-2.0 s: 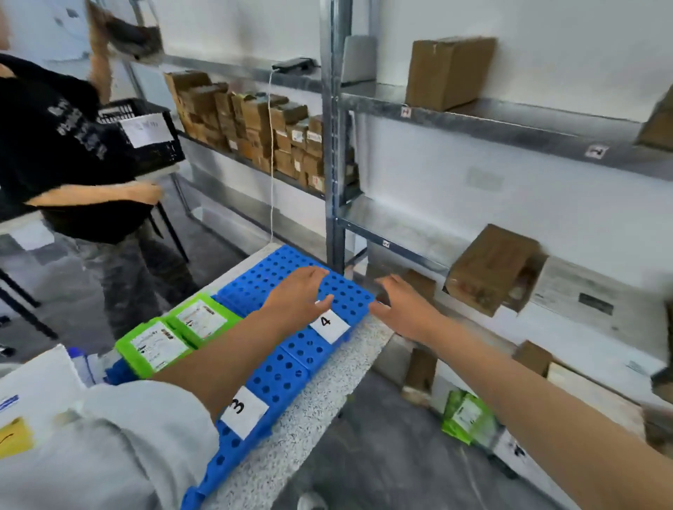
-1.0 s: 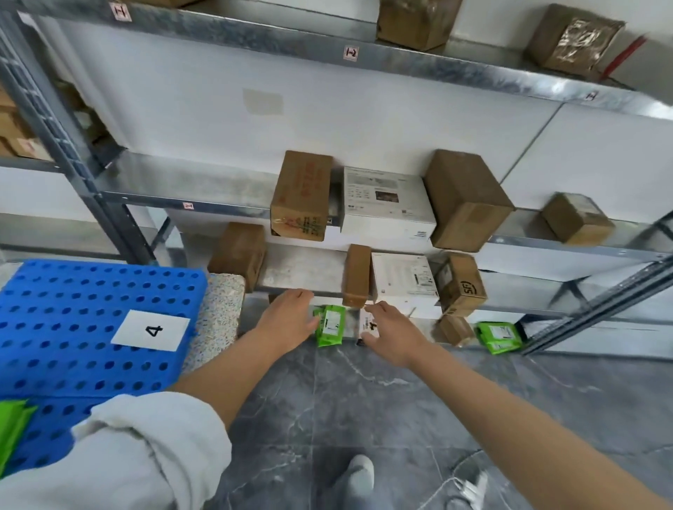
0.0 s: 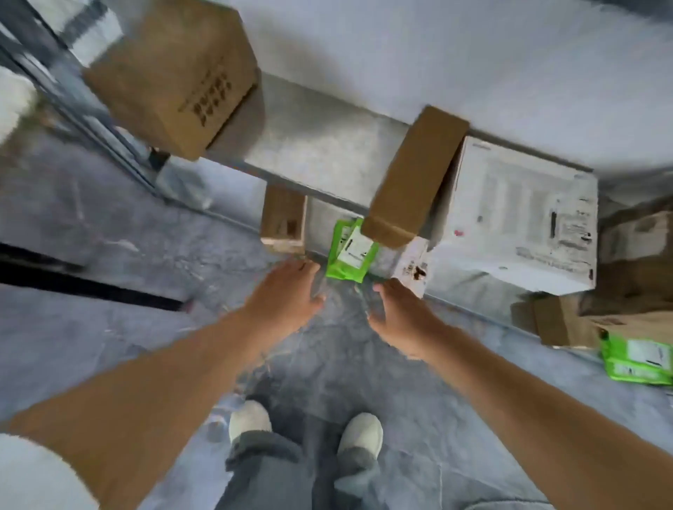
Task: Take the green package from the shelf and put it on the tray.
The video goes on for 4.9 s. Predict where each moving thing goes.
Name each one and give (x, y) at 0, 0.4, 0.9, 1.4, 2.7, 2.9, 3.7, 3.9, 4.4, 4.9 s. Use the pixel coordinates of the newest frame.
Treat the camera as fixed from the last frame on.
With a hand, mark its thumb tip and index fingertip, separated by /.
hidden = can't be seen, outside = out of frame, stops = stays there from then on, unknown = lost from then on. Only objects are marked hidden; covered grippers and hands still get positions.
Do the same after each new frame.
green packages with white labels: (352, 250) (352, 250) (353, 251) (347, 252) (333, 280) (309, 303) outside hidden hidden hidden
left hand: (325, 292)/(317, 262) (327, 287)/(319, 268) (333, 252)/(326, 251) (342, 239)/(334, 243) (318, 271)/(319, 272) (297, 287)/(300, 292) outside unknown
right hand: (369, 310)/(376, 282) (367, 300)/(378, 285) (361, 250)/(377, 246) (345, 250)/(355, 251) (341, 268)/(348, 269) (316, 288)/(327, 291) outside unknown

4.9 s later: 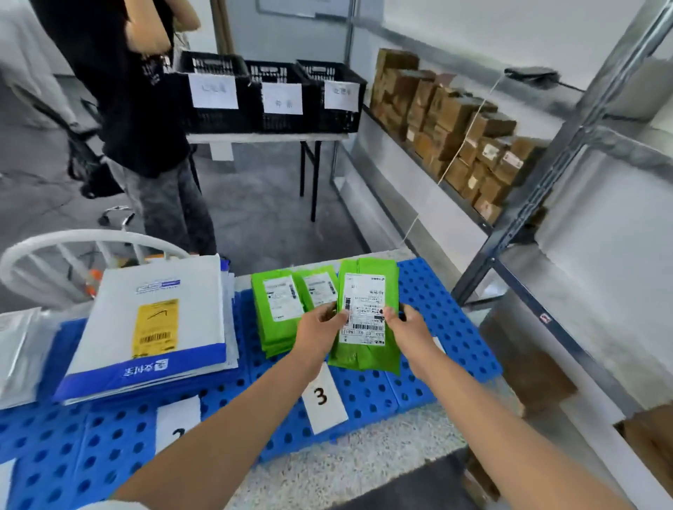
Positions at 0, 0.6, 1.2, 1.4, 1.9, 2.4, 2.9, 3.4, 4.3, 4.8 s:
green packages with white labels: (366, 313) (329, 291) (322, 298) (324, 297) (333, 299) (333, 299) (333, 299) (333, 299) hidden hidden
left hand: (347, 313)/(349, 311) (326, 280)/(308, 280) (325, 286)/(303, 282) (328, 284)/(311, 279) (310, 258)/(302, 241) (322, 291)/(320, 257) (459, 378)/(467, 323) unknown
right hand: (388, 306)/(388, 305) (345, 273)/(350, 272) (332, 283)/(338, 283) (336, 283)/(342, 278) (347, 255)/(348, 246) (373, 304)/(381, 273) (507, 423)/(515, 380) unknown

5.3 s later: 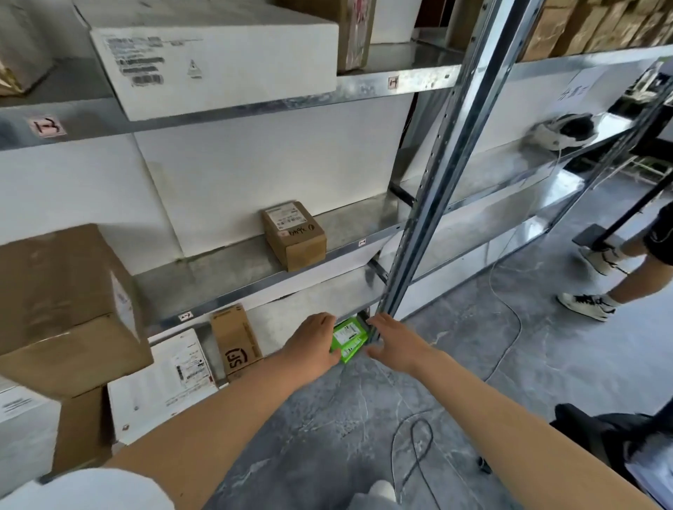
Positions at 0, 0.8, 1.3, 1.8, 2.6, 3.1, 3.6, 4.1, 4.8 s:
green package with white label: (348, 334) (348, 334) (348, 334) (348, 334) (356, 347) (373, 348) (407, 353) (418, 327) outside
left hand: (340, 344)/(335, 314) (378, 330)/(366, 323) (353, 349)/(344, 342) (342, 345)/(332, 339) (349, 348)/(346, 353) (360, 344)/(359, 346) (394, 348)/(389, 346) (402, 333)/(396, 322) outside
right hand: (365, 344)/(369, 312) (400, 323)/(398, 313) (371, 339)/(373, 335) (361, 346)/(363, 342) (358, 352)/(360, 351) (377, 352)/(377, 348) (414, 358)/(412, 354) (431, 332)/(425, 326) outside

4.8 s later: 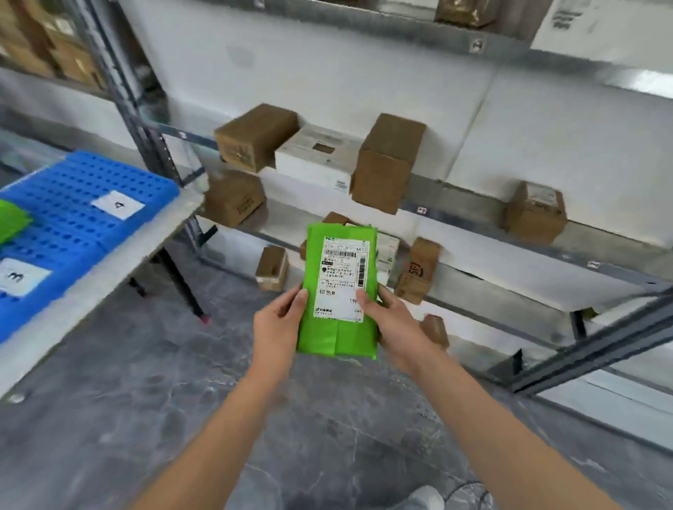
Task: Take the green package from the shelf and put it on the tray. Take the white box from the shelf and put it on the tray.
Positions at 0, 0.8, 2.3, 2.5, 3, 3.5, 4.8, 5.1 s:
green package with white label: (340, 289) (35, 254) outside outside outside outside outside hidden
left hand: (305, 294)/(305, 283) (29, 287)/(25, 280) outside outside outside outside (11, 56)/outside (111, 19)/outside
right hand: (354, 294)/(352, 284) (90, 258)/(90, 255) outside outside outside outside (44, 68)/(41, 43) (140, 41)/(145, 13)

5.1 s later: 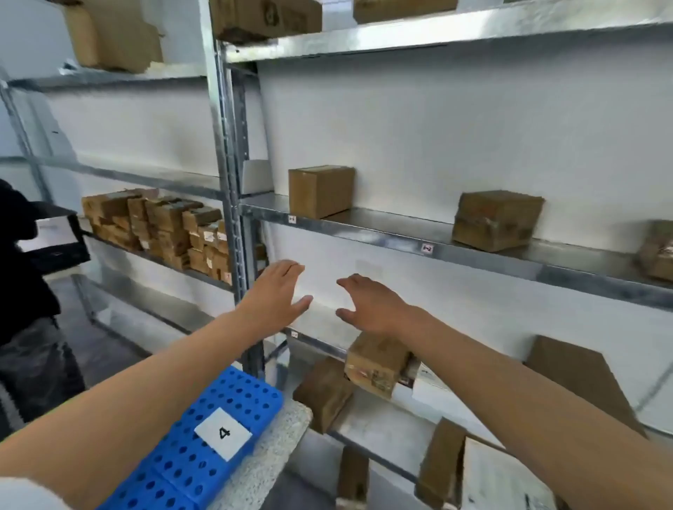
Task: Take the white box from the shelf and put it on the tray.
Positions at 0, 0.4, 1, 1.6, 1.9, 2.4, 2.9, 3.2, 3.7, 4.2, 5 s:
left hand: (312, 292)/(303, 262) (439, 313)/(430, 283) (468, 338)/(461, 316) (494, 338)/(491, 315) (545, 332)/(541, 306) outside outside outside outside outside outside
right hand: (335, 310)/(338, 278) (478, 336)/(485, 308) (505, 368)/(518, 355) (507, 347)/(521, 338) (570, 347)/(584, 335) outside outside outside outside outside outside

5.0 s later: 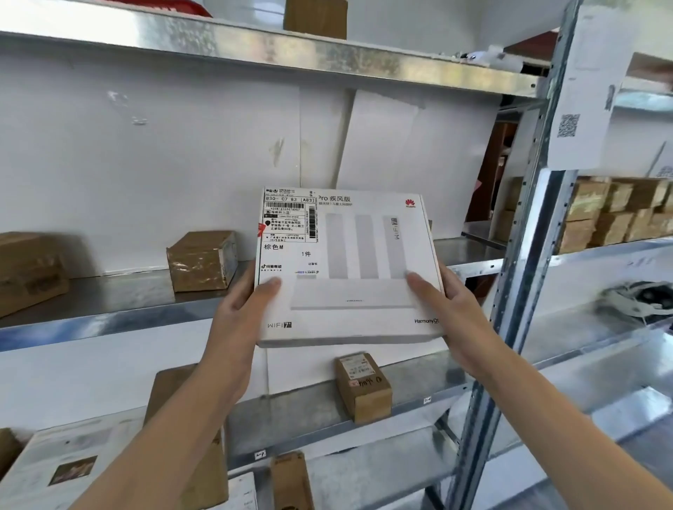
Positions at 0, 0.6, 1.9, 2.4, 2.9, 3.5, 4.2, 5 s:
white Huawei router box: (347, 267) (175, 349) hidden hidden hidden hidden hidden hidden
left hand: (279, 283)/(278, 260) (37, 423)/(26, 375) unknown
right hand: (412, 272)/(416, 254) (248, 351)/(264, 303) unknown

